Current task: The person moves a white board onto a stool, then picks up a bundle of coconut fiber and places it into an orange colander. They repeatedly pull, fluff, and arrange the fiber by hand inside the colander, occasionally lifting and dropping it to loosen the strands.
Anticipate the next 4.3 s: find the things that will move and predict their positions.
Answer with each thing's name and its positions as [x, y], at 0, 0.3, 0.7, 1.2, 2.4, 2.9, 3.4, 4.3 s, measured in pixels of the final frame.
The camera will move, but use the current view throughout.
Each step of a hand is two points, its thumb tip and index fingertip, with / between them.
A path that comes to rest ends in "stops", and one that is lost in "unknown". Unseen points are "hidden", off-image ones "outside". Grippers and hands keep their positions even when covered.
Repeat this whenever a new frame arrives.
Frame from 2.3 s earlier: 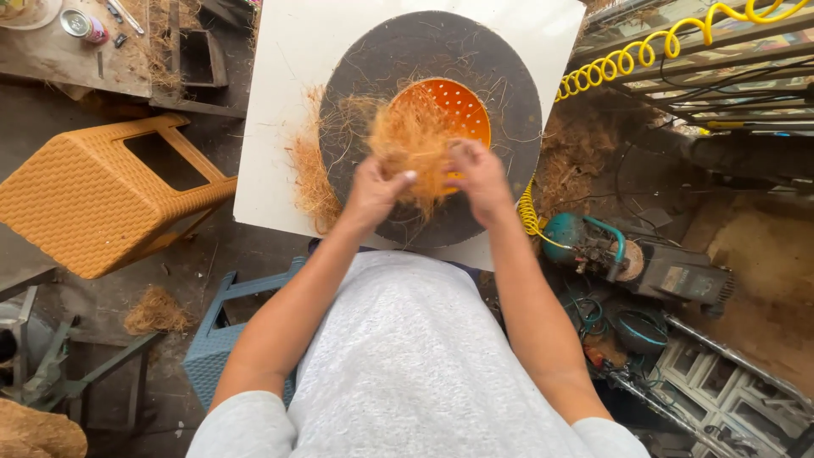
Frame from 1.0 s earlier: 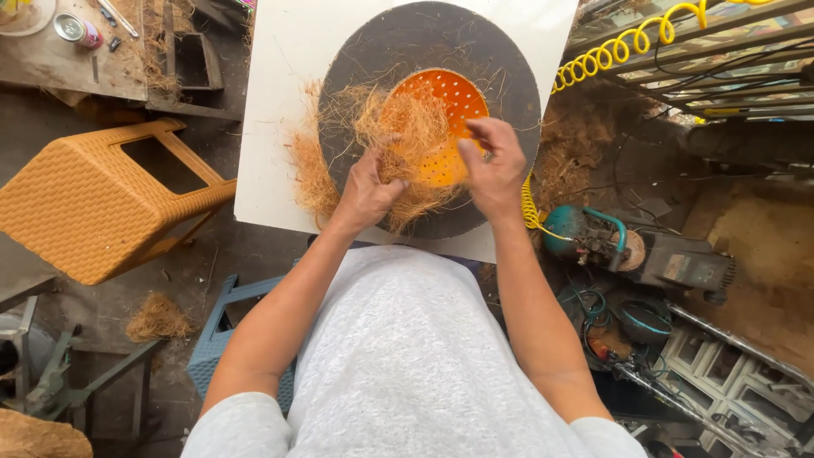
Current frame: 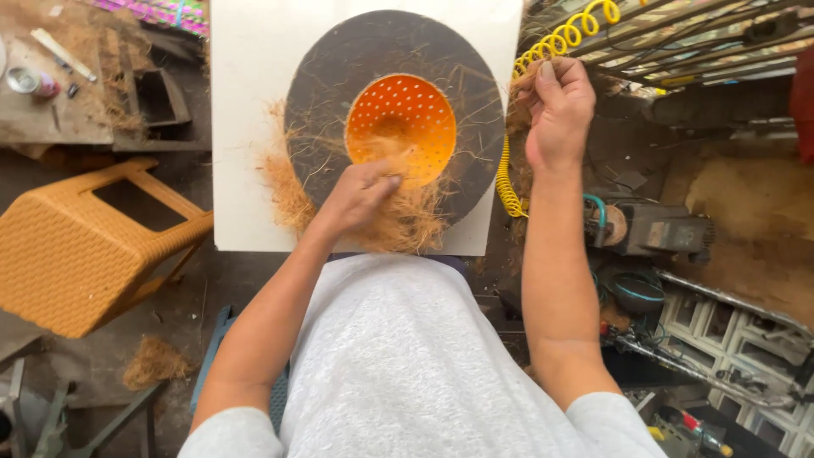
bundle of coconut fiber: [399, 204] [379, 186] [385, 176] [380, 158] [394, 186] [406, 194] [399, 204] [385, 177]
small tuft of coconut fiber: [525, 84] [622, 92] hidden hidden hidden hidden hidden hidden
left hand: [397, 176]/[408, 178] [354, 168]/[357, 166] [341, 167]/[326, 178] [368, 152]/[395, 149] [386, 157]/[387, 147] [422, 156]/[418, 137] [412, 179]/[414, 177] [378, 136]/[379, 126]
right hand: [544, 64]/[542, 69] [637, 75]/[651, 73] [563, 107]/[583, 103] [374, 194]/[373, 204] [415, 153]/[410, 148] [428, 161]/[433, 161] [502, 119]/[504, 121] [403, 192]/[403, 179]

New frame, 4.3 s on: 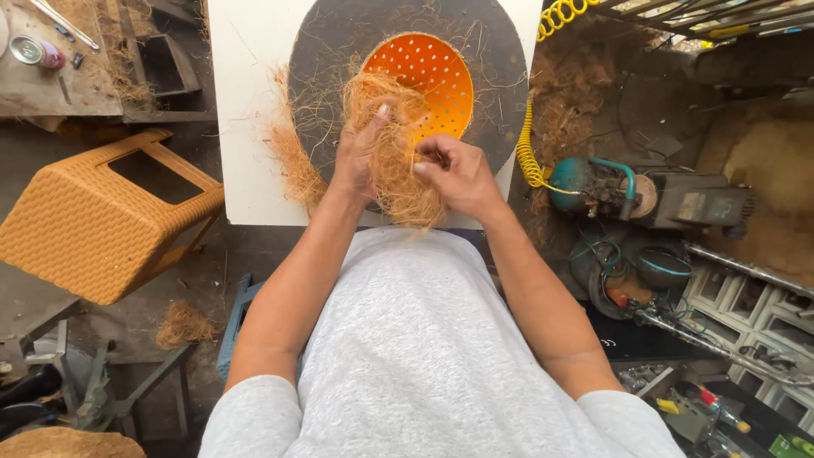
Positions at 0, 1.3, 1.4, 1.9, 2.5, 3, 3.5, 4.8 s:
bundle of coconut fiber: [396, 153] [417, 103] [419, 102] [403, 107] [413, 107] [425, 116] [417, 126] [454, 135]
left hand: [387, 108]/[388, 96] [380, 133]/[365, 99] [354, 117]/[334, 88] [317, 113]/[296, 96] [354, 126]/[323, 97] [436, 149]/[399, 106] [417, 156]/[387, 101] [454, 157]/[430, 91]
right hand: [414, 169]/[415, 154] [514, 63]/[510, 67] [539, 70]/[535, 73] [493, 110]/[502, 95] [507, 120]/[521, 112] [435, 159]/[445, 147] [444, 138]/[447, 122] [446, 146]/[463, 109]

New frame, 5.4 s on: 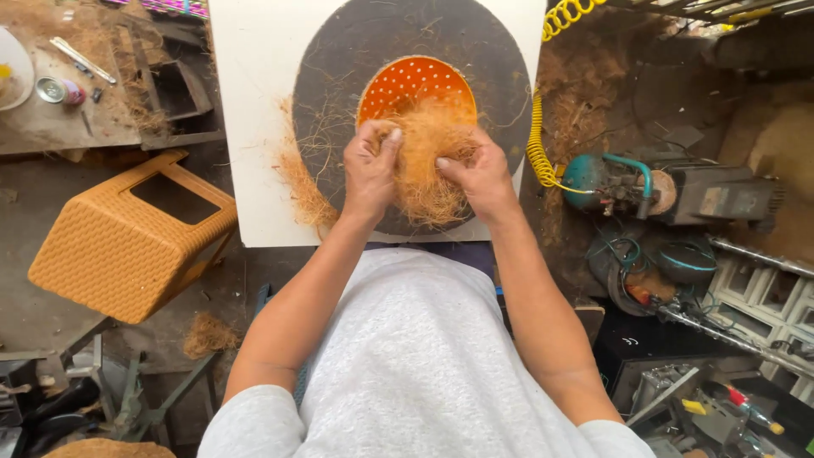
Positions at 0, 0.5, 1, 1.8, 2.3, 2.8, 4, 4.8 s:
bundle of coconut fiber: [429, 162] [440, 149] [425, 156] [413, 158] [434, 172] [433, 176] [433, 157] [420, 168]
left hand: [397, 132]/[399, 129] [428, 147]/[414, 116] [410, 152]/[387, 125] [391, 152]/[385, 135] [401, 163]/[402, 145] [409, 168]/[411, 154] [417, 138]/[401, 111] [389, 138]/[392, 139]
right hand: [431, 161]/[441, 124] [439, 148]/[451, 131] [429, 150]/[434, 129] [466, 179]/[459, 175] [457, 142]/[450, 126] [453, 141]/[454, 122] [502, 137]/[499, 146] [529, 109]/[511, 118]

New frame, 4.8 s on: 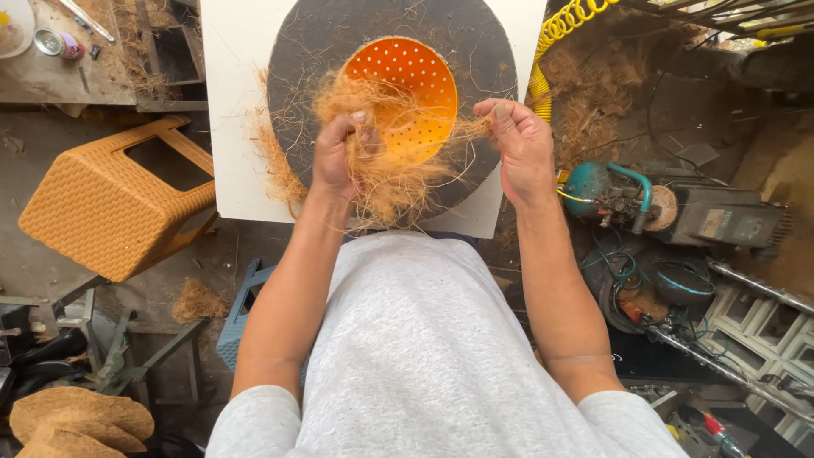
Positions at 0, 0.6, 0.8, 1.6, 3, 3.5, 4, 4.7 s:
bundle of coconut fiber: [385, 153] [438, 166] [434, 163] [433, 171] [420, 187] [380, 155] [397, 124] [386, 117]
left hand: [360, 120]/[363, 121] [452, 145]/[455, 133] [440, 140]/[441, 139] [439, 155]/[449, 153] [412, 171]/[386, 176] [373, 120]/[369, 121] [400, 130]/[386, 90] [392, 118]/[381, 108]
right hand: [496, 102]/[480, 110] [470, 110]/[462, 135] [481, 115]/[485, 110] [467, 139]/[463, 141] [504, 105]/[498, 105] [737, 117]/[704, 128] [404, 121]/[402, 122] [378, 108]/[380, 96]

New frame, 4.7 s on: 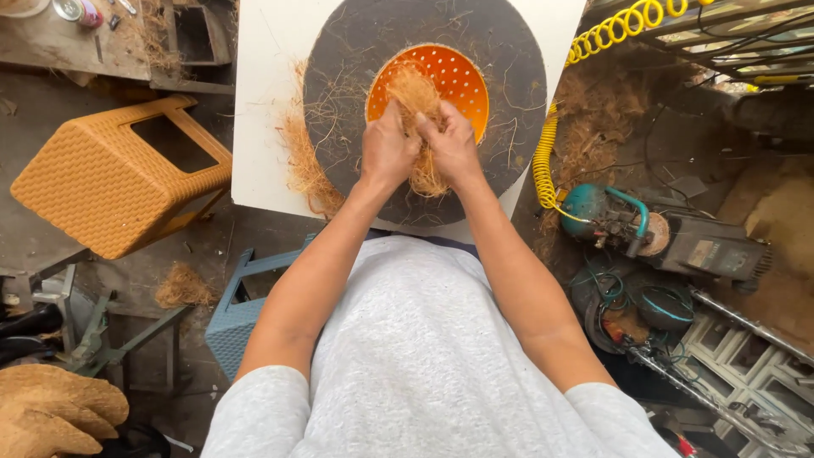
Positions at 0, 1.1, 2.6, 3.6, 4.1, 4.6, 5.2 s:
bundle of coconut fiber: [418, 121] [427, 118] [434, 108] [438, 131] [440, 137] [441, 143] [443, 145]
left hand: [424, 122]/[413, 112] [370, 99]/[357, 104] [403, 126]/[383, 96] [435, 128]/[432, 98] [435, 118]/[429, 105] [438, 122]/[442, 116] [439, 122]/[440, 121]
right hand: [412, 111]/[415, 100] [490, 91]/[487, 106] [453, 123]/[464, 104] [430, 124]/[439, 98] [475, 114]/[469, 113] [460, 115]/[459, 113] [463, 120]/[463, 120]

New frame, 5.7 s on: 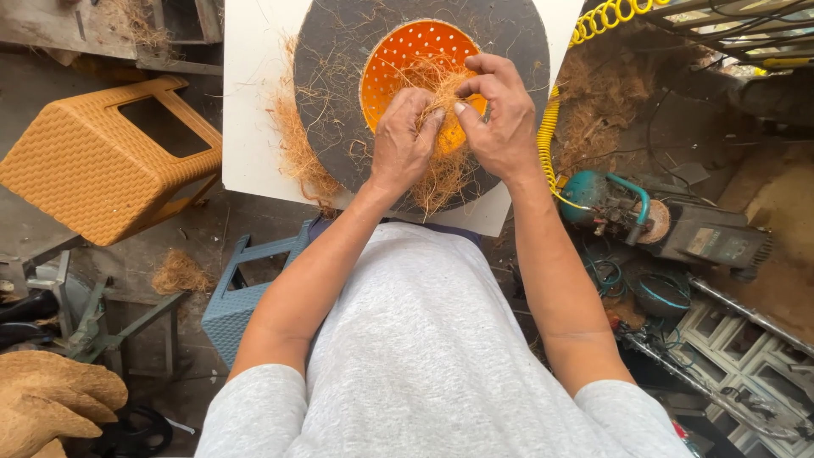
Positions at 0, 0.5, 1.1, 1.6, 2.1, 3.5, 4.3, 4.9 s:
bundle of coconut fiber: [440, 130] [442, 137] [442, 144] [446, 152] [431, 156] [435, 158] [435, 148] [456, 209]
left hand: [439, 112]/[437, 111] [437, 119]/[427, 127] [429, 113]/[418, 124] [439, 119]/[438, 130] [420, 116]/[419, 125] [420, 114]/[420, 116] [397, 105]/[399, 107] [461, 223]/[425, 212]
right hand: [461, 105]/[459, 100] [489, 78]/[489, 75] [663, 73]/[667, 75] [533, 96]/[523, 43] [571, 62]/[556, 58] [529, 136]/[533, 121] [556, 116]/[558, 121] [581, 67]/[570, 80]

